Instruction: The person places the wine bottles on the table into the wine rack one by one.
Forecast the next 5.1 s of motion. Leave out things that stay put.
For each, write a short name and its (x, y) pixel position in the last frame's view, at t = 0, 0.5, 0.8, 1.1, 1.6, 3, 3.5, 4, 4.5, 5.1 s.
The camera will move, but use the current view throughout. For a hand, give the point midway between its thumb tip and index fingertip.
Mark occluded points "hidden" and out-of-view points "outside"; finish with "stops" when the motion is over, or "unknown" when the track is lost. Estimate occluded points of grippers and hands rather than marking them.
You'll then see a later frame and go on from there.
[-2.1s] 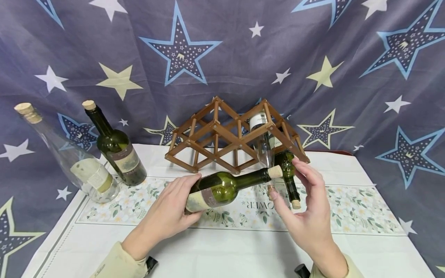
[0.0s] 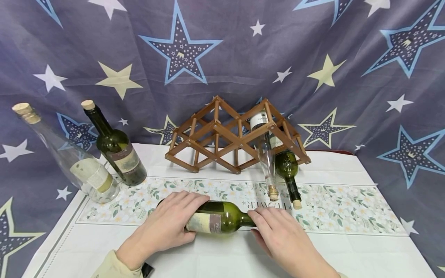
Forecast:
green wine bottle with cork: (215, 218) (217, 224) (218, 225) (220, 223) (225, 222) (234, 220) (240, 216) (247, 212) (252, 209) (257, 202)
left hand: (198, 213) (201, 218) (201, 218) (202, 218) (204, 215) (203, 209) (199, 205) (193, 203) (188, 204) (185, 204)
right hand: (243, 218) (241, 226) (241, 226) (242, 227) (246, 227) (256, 226) (261, 225) (265, 223) (269, 222) (273, 217)

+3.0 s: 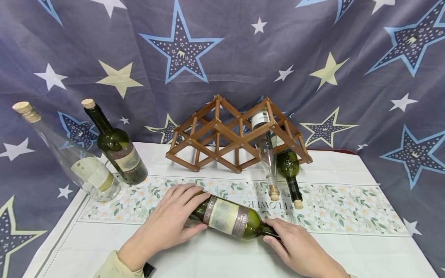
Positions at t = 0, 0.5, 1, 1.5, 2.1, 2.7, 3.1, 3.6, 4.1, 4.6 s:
green wine bottle with cork: (235, 219) (241, 215) (248, 211) (252, 209) (258, 201) (261, 194) (262, 191) (259, 188) (253, 185) (251, 182)
left hand: (204, 208) (200, 204) (194, 202) (188, 203) (185, 203) (184, 204) unknown
right hand: (257, 226) (262, 225) (266, 222) (270, 222) (274, 217) (277, 215) (276, 213) (270, 211) (261, 214) (258, 213)

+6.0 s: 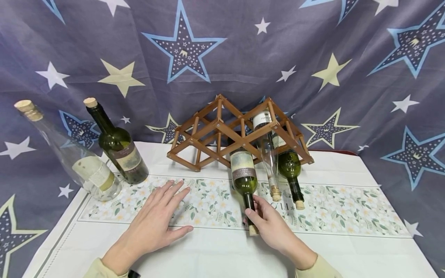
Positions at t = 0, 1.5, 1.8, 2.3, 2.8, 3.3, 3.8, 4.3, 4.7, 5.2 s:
green wine bottle with cork: (244, 176) (242, 166) (242, 163) (241, 160) (241, 158) stops
right hand: (243, 201) (239, 188) (237, 186) (238, 182) (236, 180) (237, 177) (236, 176) (237, 175) (237, 176) (238, 183)

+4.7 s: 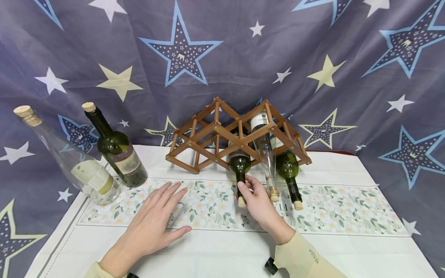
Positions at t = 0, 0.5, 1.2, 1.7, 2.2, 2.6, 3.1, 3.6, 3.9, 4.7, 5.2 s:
left hand: (184, 207) (184, 206) (183, 202) (179, 197) (169, 189) (156, 183) (139, 178) (119, 175) (107, 176) (82, 169) (82, 169)
right hand: (236, 177) (237, 184) (233, 196) (247, 189) (268, 180) (279, 178) (285, 175) (288, 173) stops

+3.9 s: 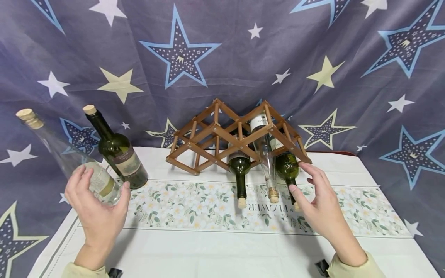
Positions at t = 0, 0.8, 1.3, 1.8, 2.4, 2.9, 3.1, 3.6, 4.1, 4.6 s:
clear wine bottle with white and gold label: (79, 168) (79, 168) (78, 167) (77, 167) (76, 169) (75, 167) (77, 166) (78, 163) (85, 158) (94, 153)
left hand: (107, 177) (82, 171) (83, 171) (85, 171) (84, 172) (85, 170) (86, 169) (90, 168) (98, 166) (109, 160)
right hand: (288, 173) (289, 173) (289, 173) (289, 173) (292, 171) (295, 170) (296, 168) (296, 166) (295, 164) (295, 161)

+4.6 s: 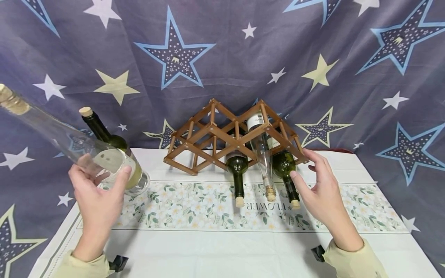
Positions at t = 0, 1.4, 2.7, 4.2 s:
clear wine bottle with white and gold label: (90, 154) (137, 150) (183, 167) (189, 171)
left hand: (106, 161) (156, 158) (197, 172) (201, 175)
right hand: (290, 159) (255, 164) (224, 184) (227, 183)

